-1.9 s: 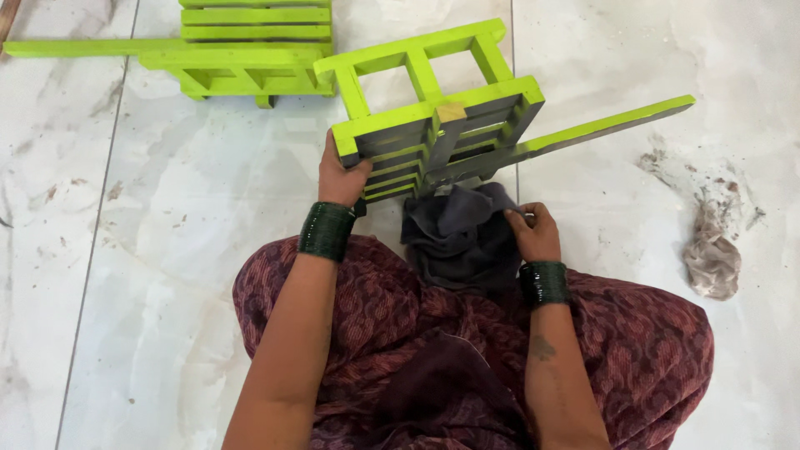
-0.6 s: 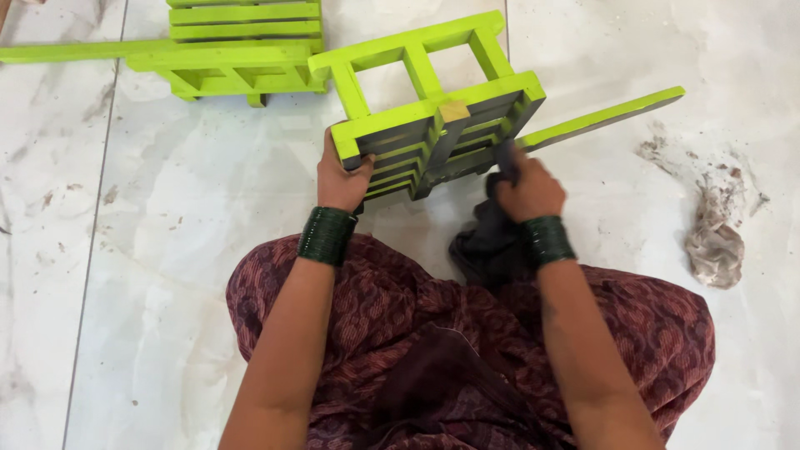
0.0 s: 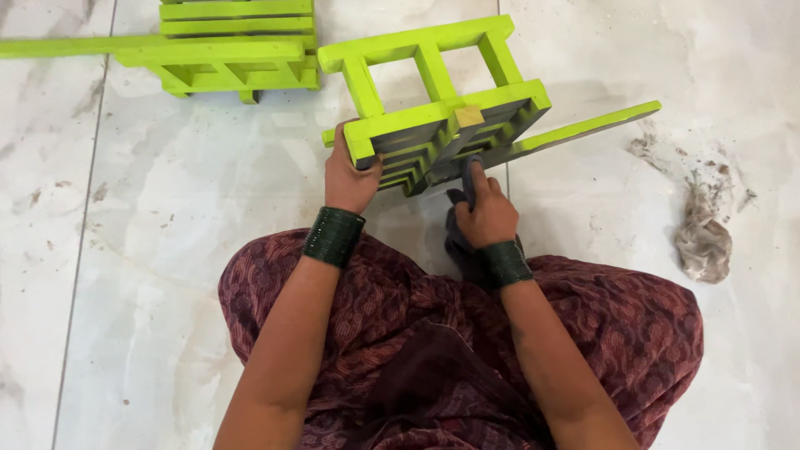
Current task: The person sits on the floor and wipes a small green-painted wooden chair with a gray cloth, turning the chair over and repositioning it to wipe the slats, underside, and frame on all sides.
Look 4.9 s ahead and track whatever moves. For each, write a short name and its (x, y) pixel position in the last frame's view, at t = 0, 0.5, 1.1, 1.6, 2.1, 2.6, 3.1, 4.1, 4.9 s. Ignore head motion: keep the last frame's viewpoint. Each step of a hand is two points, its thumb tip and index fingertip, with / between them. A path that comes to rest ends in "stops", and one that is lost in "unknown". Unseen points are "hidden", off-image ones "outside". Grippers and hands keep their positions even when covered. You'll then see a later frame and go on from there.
gray cloth: (465, 225) (476, 226) (474, 210) (454, 222) (427, 213) (420, 208) (448, 196) (452, 214) (438, 222)
left hand: (378, 155)/(357, 123) (379, 154)/(360, 123) (383, 155)/(362, 125) (390, 155)/(370, 123) (401, 166)/(385, 126) (401, 170)/(381, 124) (406, 166)/(386, 122) (408, 166)/(387, 121) (402, 149)/(392, 123)
right hand: (465, 205)/(479, 163) (482, 191)/(500, 156) (486, 179)/(516, 139) (471, 204)/(496, 170) (434, 204)/(450, 158) (425, 201)/(437, 157) (458, 164)/(490, 119) (469, 201)/(489, 163) (436, 204)/(462, 174)

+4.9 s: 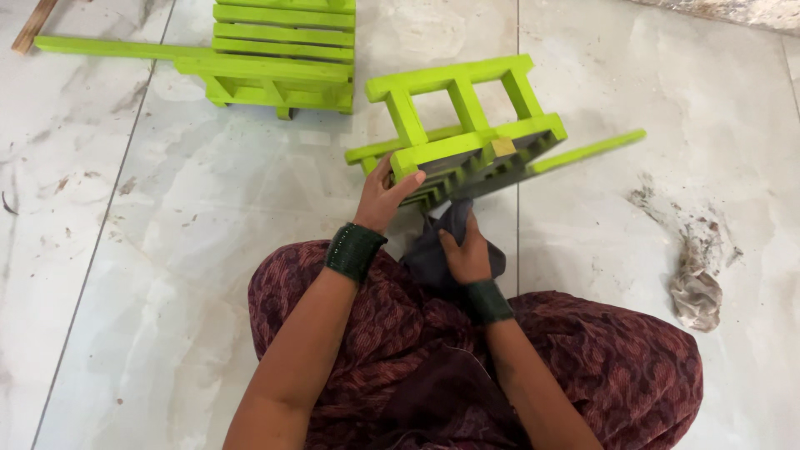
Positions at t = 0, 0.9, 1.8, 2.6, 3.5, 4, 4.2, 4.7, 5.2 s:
small green wooden chair: (468, 148) (472, 155) (457, 161) (465, 175) (493, 184) (495, 177) (496, 183) (490, 185) (483, 186)
gray cloth: (442, 250) (450, 261) (487, 283) (477, 272) (477, 303) (508, 189) (483, 203) (481, 199) (445, 274)
left hand: (420, 176)/(411, 151) (432, 217)/(428, 183) (426, 230)/(417, 207) (444, 272)/(448, 228) (451, 220)/(438, 170) (455, 231)/(437, 177) (457, 238)/(439, 175) (440, 238)/(423, 182) (435, 222)/(417, 171)
right hand: (442, 232)/(469, 206) (457, 263)/(465, 237) (508, 258)/(506, 239) (480, 236)/(502, 219) (474, 306)/(477, 268) (533, 130)/(565, 101) (470, 145)/(506, 107) (441, 197)/(454, 163) (437, 312)/(435, 273)

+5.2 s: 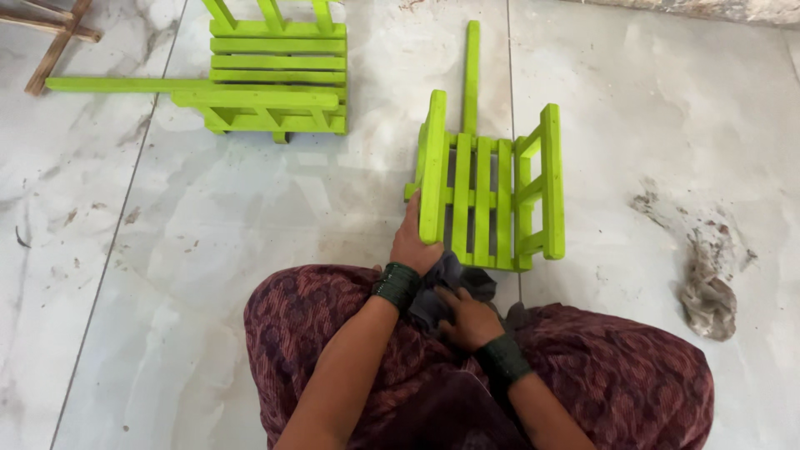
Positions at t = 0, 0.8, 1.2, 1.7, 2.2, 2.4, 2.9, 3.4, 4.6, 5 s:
gray cloth: (450, 288) (447, 295) (473, 293) (457, 294) (569, 292) (566, 311) (454, 314) (453, 334) (468, 313) (465, 318)
right hand: (444, 326)/(440, 287) (449, 304)/(458, 272) (582, 270)/(567, 273) (471, 286)/(485, 283) (643, 311)/(647, 253) (608, 357)/(614, 258) (440, 271)/(464, 226) (429, 304)/(443, 260) (480, 272)/(501, 237) (480, 295)/(493, 266)

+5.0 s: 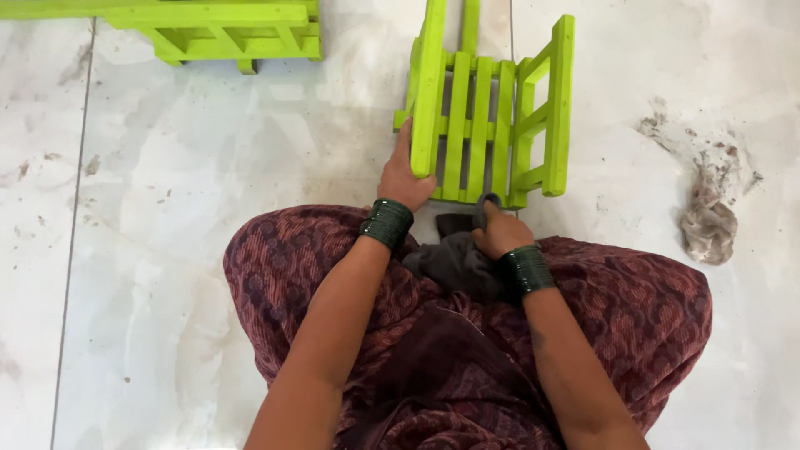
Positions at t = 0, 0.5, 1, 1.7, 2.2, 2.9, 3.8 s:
gray cloth: (460, 256) (492, 64) (481, 87) (475, 211) (438, 144) (414, 11) (577, 146)
left hand: (428, 172)/(406, 114) (435, 183)/(409, 123) (434, 193)/(411, 134) (432, 184)/(412, 127) (443, 187)/(423, 145) (443, 188)/(415, 129) (429, 181)/(404, 126)
right hand: (475, 233)/(488, 204) outside (438, 129)/(461, 64) (465, 265)/(446, 224) (447, 213)/(452, 153) (428, 44)/outside (579, 191)/(615, 149)

